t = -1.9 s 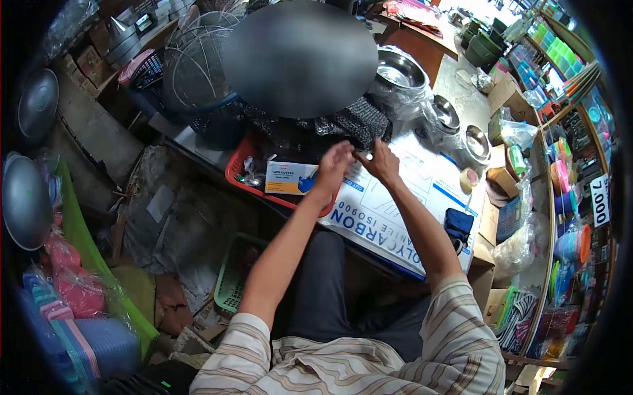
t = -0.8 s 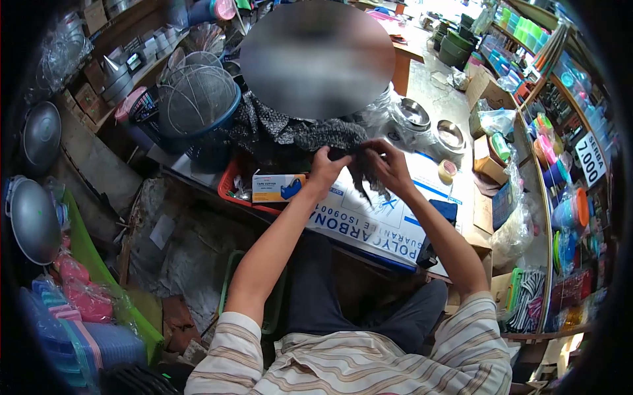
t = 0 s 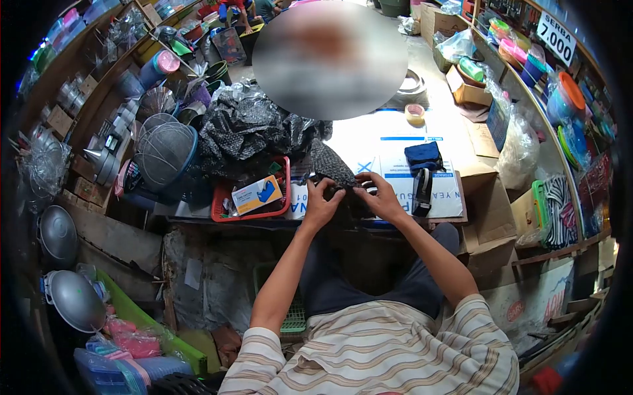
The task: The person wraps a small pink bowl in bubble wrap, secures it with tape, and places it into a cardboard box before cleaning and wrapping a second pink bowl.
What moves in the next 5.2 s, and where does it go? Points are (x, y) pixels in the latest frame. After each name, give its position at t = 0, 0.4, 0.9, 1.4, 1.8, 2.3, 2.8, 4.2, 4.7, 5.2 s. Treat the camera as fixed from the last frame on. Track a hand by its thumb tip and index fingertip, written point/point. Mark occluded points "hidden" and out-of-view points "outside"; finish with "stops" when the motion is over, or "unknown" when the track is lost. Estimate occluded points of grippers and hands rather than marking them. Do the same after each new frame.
square black bubble wrap sheet: (333, 168) (325, 172) (316, 144) (344, 135) (373, 135) (347, 166) (355, 181) (359, 174) (355, 186) (361, 186)
crumpled black bubble wrap piece: (324, 160) (316, 157) (283, 168) (240, 148) (233, 129) (242, 126) stops
left hand: (344, 193)/(333, 184) (330, 184)/(322, 174) (259, 159)/(265, 148) (208, 124)/(208, 117) (206, 109)/(188, 119) (246, 139)/(236, 121) (311, 171)/(302, 157) (346, 208)/(338, 199) (344, 209)/(338, 205) (333, 203)/(329, 193)
right hand: (357, 190)/(357, 178) (334, 178)/(326, 165) (312, 106)/(311, 102) (358, 98)/(360, 97) (376, 111)/(376, 105) (355, 180)/(352, 174) (368, 209)/(365, 202) (304, 148)/(305, 148) (307, 137)/(305, 133) (371, 199)/(372, 182)

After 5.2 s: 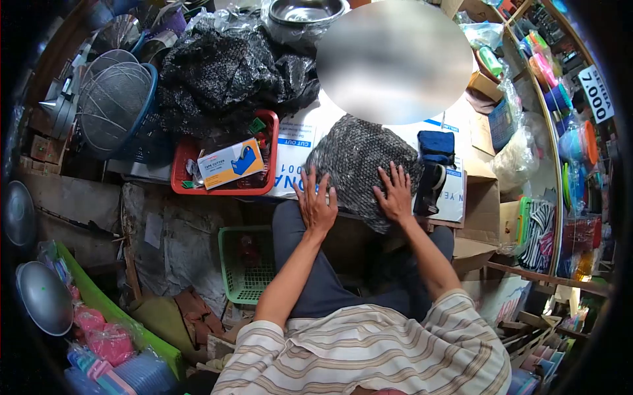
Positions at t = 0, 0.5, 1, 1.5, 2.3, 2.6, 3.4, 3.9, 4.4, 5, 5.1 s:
square black bubble wrap sheet: (362, 166) (350, 154) (363, 158) (365, 157) (368, 155) (368, 156) (366, 161) stops
left hand: (332, 189)/(328, 176) (335, 209)/(342, 193) (341, 221)/(346, 203) (340, 221)/(343, 197) (322, 224)/(325, 200) (327, 224)/(332, 200) (275, 275)/(272, 272) (269, 270)/(270, 269) (255, 267)/(262, 267) (260, 258)/(265, 256) (260, 257)/(263, 254)
right hand: (375, 188)/(381, 168) (372, 186)/(381, 168) (380, 209)/(390, 191) (381, 227)/(393, 200) (383, 225)/(395, 198) (382, 220)/(389, 199) (289, 237)/(277, 217) (215, 257)/(209, 241) (246, 255)/(248, 249) (254, 254)/(254, 248) (255, 253)/(256, 246)

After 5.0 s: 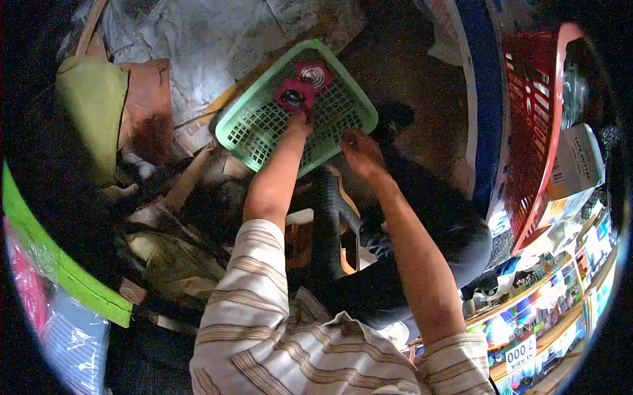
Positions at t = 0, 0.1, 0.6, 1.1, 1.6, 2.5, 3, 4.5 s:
green plastic basket: (296, 112) (296, 112) (296, 112) (298, 110) (297, 125) stops
small pink bowl with steel insert: (294, 97) (299, 99) (337, 128) (353, 119) (366, 144) (484, 348) (475, 350) (483, 278)
small pink bowl with steel insert: (312, 75) (312, 75) (312, 75) (311, 77) (333, 112) (452, 282) (442, 310) (446, 276)
blue cleaning cloth: (507, 264) (507, 264) (507, 264) (507, 264) (507, 264) (507, 264) (507, 264) (510, 319)
left hand: (298, 101)/(304, 102) (302, 104)/(308, 102) (332, 137)/(332, 124) (307, 86)/(312, 89) (324, 121)/(336, 116) (451, 313)/(475, 292) (483, 314)/(481, 312) (491, 289)/(485, 270)
right hand: (338, 147)/(341, 134) (338, 144)/(344, 130) (335, 142)/(351, 128) (351, 126)/(367, 118) (349, 144)/(358, 131) (484, 340)/(496, 323) (474, 345)/(482, 333) (512, 311)/(512, 310)

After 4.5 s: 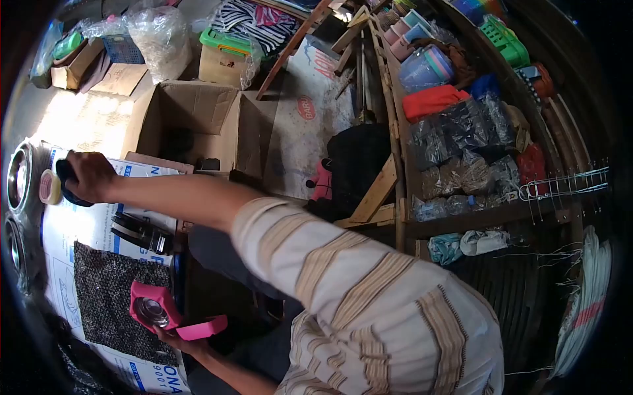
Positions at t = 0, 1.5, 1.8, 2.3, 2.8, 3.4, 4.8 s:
small pink bowl with steel insert: (153, 307) (266, 372) (264, 375) (262, 379) (259, 383) (272, 387) outside
small pink bowl with steel insert: (203, 328) (307, 365) (308, 370) (309, 378) (311, 387) (323, 394) outside
blue cleaning cloth: (71, 182) outside outside outside (249, 391) outside outside
left hand: (152, 329)/(152, 307) (276, 363)/(253, 371) (268, 381)/(259, 384) (271, 391)/(253, 390) (277, 380)/(258, 391) (280, 375)/(247, 391) outside
right hand: (71, 184)/(73, 160) (281, 379)/outside (305, 392)/outside outside (248, 385)/(228, 380) (280, 375)/outside (313, 391)/outside

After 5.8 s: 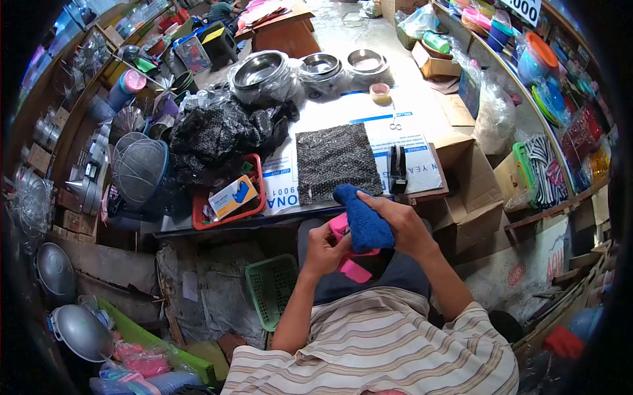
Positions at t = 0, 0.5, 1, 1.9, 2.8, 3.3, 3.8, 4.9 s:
small pink bowl with steel insert: (343, 230) (345, 240) (317, 214) (340, 213) (337, 223) (324, 214) (329, 215) (334, 218)
small pink bowl with steel insert: (355, 271) (348, 277) (330, 264) (363, 282) (358, 264) hidden hidden (355, 278)
blue cleaning cloth: (364, 219) (362, 225) (344, 239) (349, 251) (359, 219) (337, 242) (340, 243) (341, 258)
left hand: (352, 233)/(350, 219) (338, 234)/(343, 221) (302, 223)/(319, 208) (324, 232)/(343, 227) (327, 224)/(331, 215) (313, 227)/(317, 224) (319, 226)/(318, 226) (310, 219)/(318, 228)
right hand: (369, 234)/(360, 193) (361, 245)/(356, 205) (343, 272)/(336, 223) (355, 260)/(340, 239) (362, 234)/(355, 193) (340, 271)/(327, 225) (332, 264)/(330, 223) (349, 273)/(328, 238)

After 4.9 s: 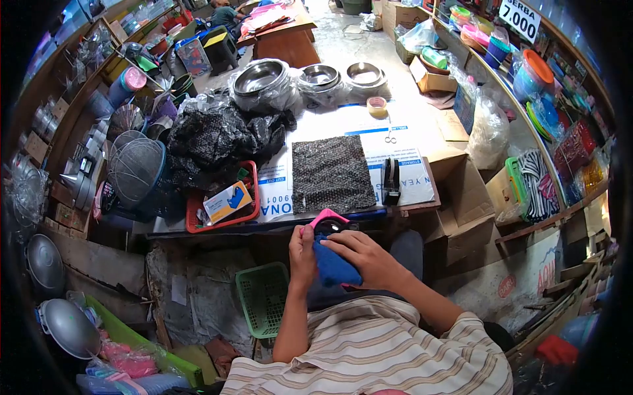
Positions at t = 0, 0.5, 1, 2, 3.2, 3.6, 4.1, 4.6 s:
small pink bowl with steel insert: (329, 226) (338, 224) (359, 226) (354, 216) (326, 223) (295, 229) (335, 291) (340, 287)
small pink bowl with steel insert: (348, 285) (345, 283) (341, 280) hidden hidden (367, 250) (360, 242) (355, 240)
blue cleaning cloth: (335, 265) (339, 265) (398, 212) (336, 256) (342, 270) (393, 244) (396, 222) (392, 221)
left hand: (305, 226)/(313, 236) (327, 227)/(325, 227) (323, 231)/(339, 226) (309, 235)/(325, 219) (298, 228)/(315, 222) (263, 230)/(275, 212) (346, 258)/(347, 244) (350, 256)/(345, 242)
right hand: (342, 280)/(323, 244) (344, 263)/(339, 235) (384, 222)/(383, 212) (339, 281)/(320, 233) (349, 275)/(336, 248) (375, 264)/(383, 228) (370, 237)/(371, 219) (382, 231)/(390, 204)

